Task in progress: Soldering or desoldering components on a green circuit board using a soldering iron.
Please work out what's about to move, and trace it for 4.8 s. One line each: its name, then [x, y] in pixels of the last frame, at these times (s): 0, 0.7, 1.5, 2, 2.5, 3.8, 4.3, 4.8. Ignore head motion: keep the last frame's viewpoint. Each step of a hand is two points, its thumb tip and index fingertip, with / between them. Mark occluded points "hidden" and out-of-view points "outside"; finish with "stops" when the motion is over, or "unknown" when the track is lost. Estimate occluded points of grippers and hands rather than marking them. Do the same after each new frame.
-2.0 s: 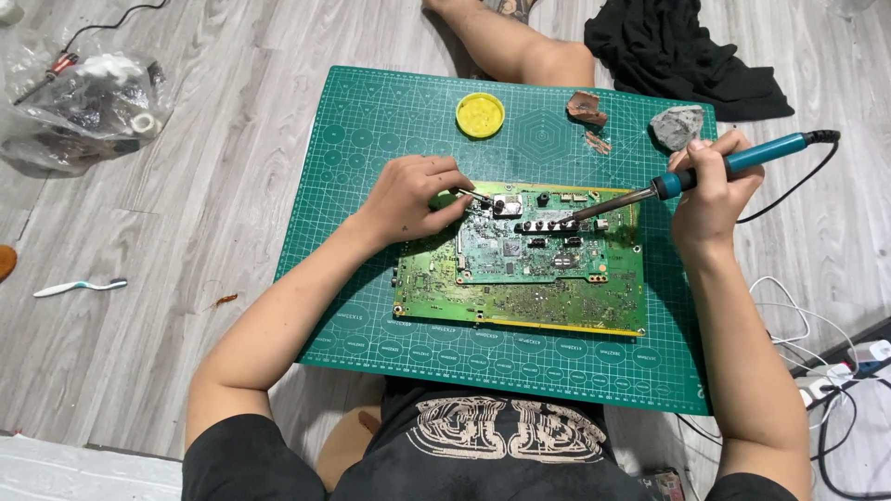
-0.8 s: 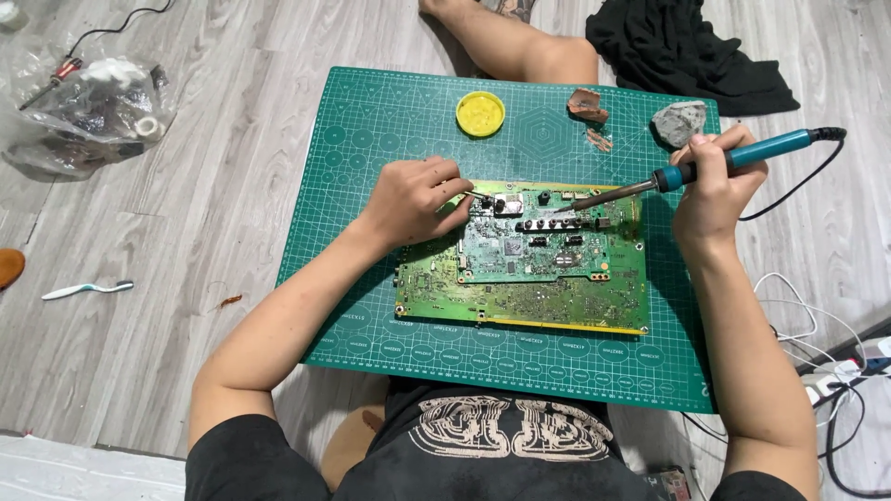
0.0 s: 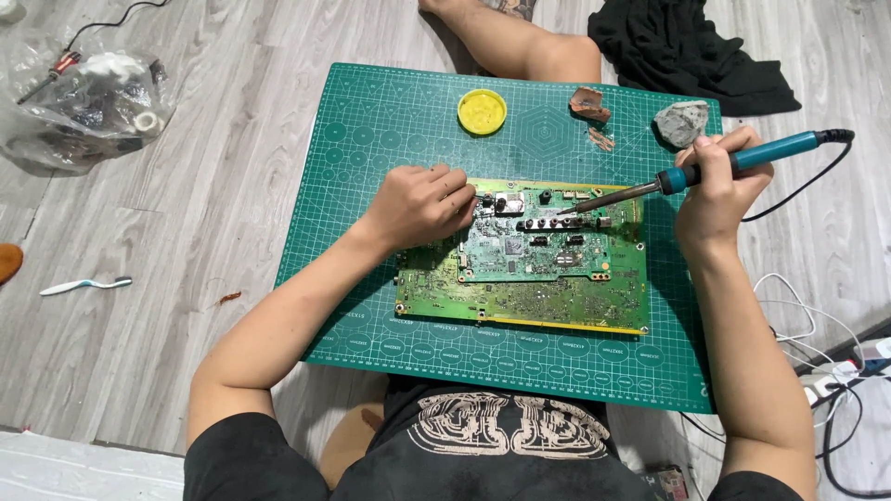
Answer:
left hand: [470, 189]/[462, 192] [467, 182]/[462, 187] [466, 190]/[467, 185] [464, 196]/[467, 190] [466, 197]/[476, 186] [478, 187]/[482, 182] stops

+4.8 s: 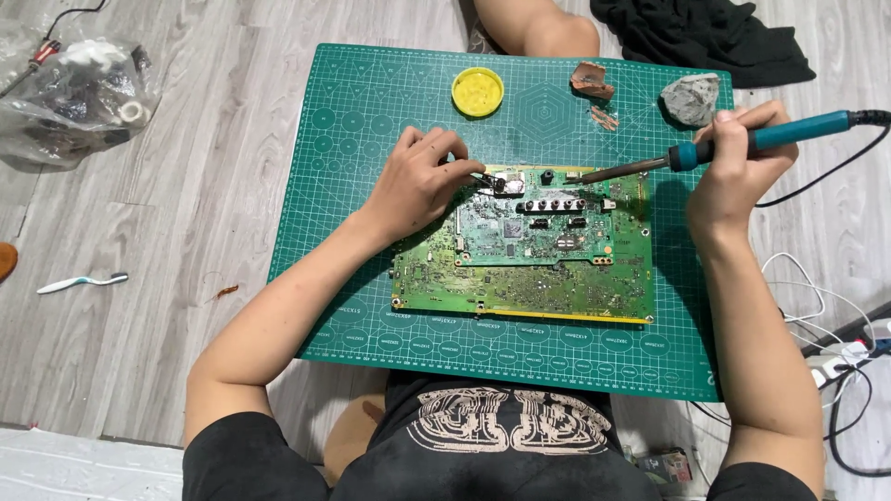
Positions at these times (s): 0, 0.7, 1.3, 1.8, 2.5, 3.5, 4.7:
teal soldering iron: [700, 153] [711, 152] [663, 180] [611, 237] [597, 236] [584, 238] [587, 239]
metal tweezers: [480, 177] [481, 177] [461, 191] [466, 200] [462, 186] stops
left hand: [476, 172]/[479, 168] [474, 177]/[478, 166] [447, 183]/[444, 184] [451, 194]/[446, 190] [450, 180]/[446, 181] [445, 176]/[442, 180] [444, 175]/[442, 179]
right hand: [724, 118]/[731, 132] [744, 111]/[741, 126] [683, 151]/[682, 161] [605, 229]/[624, 233] [588, 226]/[608, 235] [571, 230]/[582, 238] [574, 230]/[585, 241]

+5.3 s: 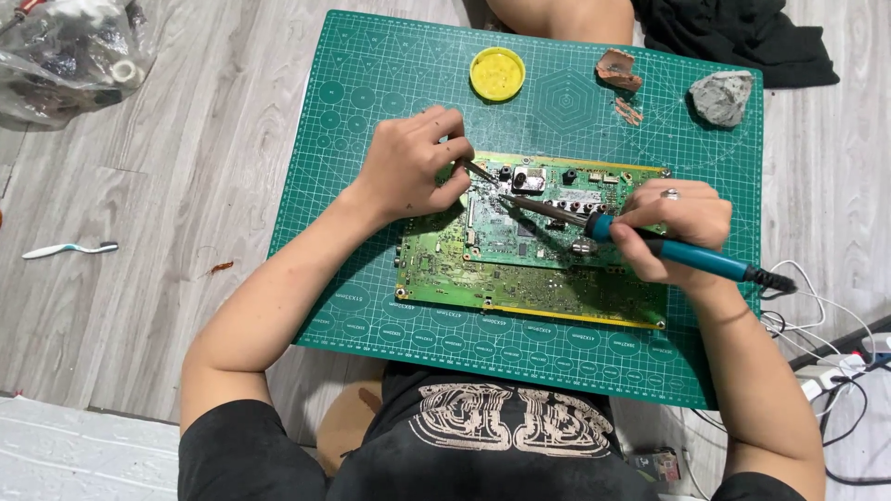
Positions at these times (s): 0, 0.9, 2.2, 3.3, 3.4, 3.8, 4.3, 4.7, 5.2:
teal soldering iron: [618, 232] [602, 214] [575, 218] [581, 216] [581, 217] [584, 215] [620, 210] [652, 195] [639, 202]
metal tweezers: [475, 168] [447, 153] [446, 160] [442, 150] [443, 149] [441, 155] [444, 152] [459, 172] [470, 181]
left hand: [460, 160]/[457, 160] [424, 132]/[424, 144] [426, 143]/[422, 156] [436, 144]/[431, 142] [435, 142]/[431, 141] [431, 143]/[422, 148] [432, 143]/[429, 148] [450, 172]/[446, 166] [454, 177]/[456, 170]
right hand: [612, 223]/[623, 237] [589, 231]/[608, 206] [558, 238]/[575, 212] [565, 234]/[581, 210] [566, 233]/[582, 209] [568, 232]/[586, 209] [618, 206]/[628, 201] [663, 173]/[666, 183] [642, 179]/[652, 194]

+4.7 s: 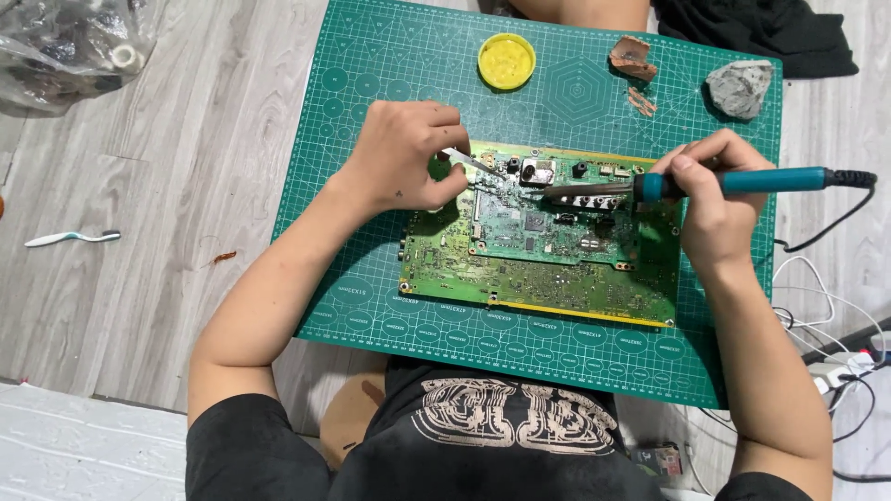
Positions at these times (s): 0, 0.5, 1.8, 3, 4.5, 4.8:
teal soldering iron: [668, 186] [654, 194] [618, 226] [604, 228] stops
left hand: [457, 161]/[453, 154] [461, 166]/[464, 158] [467, 158]/[451, 159] [467, 155]/[447, 156] [466, 157]/[446, 157] [457, 151]/[434, 153]
right hand: [680, 163]/[683, 174] [657, 169]/[668, 185] [610, 205]/[619, 222] [595, 214]/[603, 224] [594, 222]/[602, 230] [597, 220]/[606, 232]

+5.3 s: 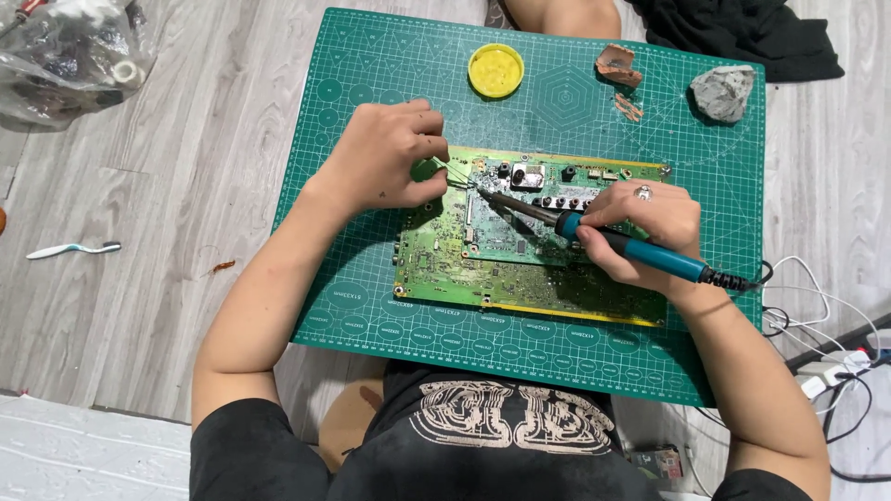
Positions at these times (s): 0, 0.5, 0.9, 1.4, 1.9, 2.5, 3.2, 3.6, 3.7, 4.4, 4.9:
left hand: [450, 163]/[427, 164] [453, 167]/[431, 168] [451, 164]/[428, 167] [452, 164]/[435, 167] [449, 166]/[438, 163] [442, 167]/[440, 165] [438, 173]/[444, 169] [442, 169]/[448, 165] [445, 168]/[449, 165] [435, 176]/[438, 169] [435, 170]/[441, 163]
right hand: [578, 221]/[584, 229] [585, 224]/[591, 227] [586, 227]/[591, 228] [587, 228]/[591, 228] [585, 228]/[590, 229] [587, 234]/[596, 233] [584, 243]/[596, 238] stops

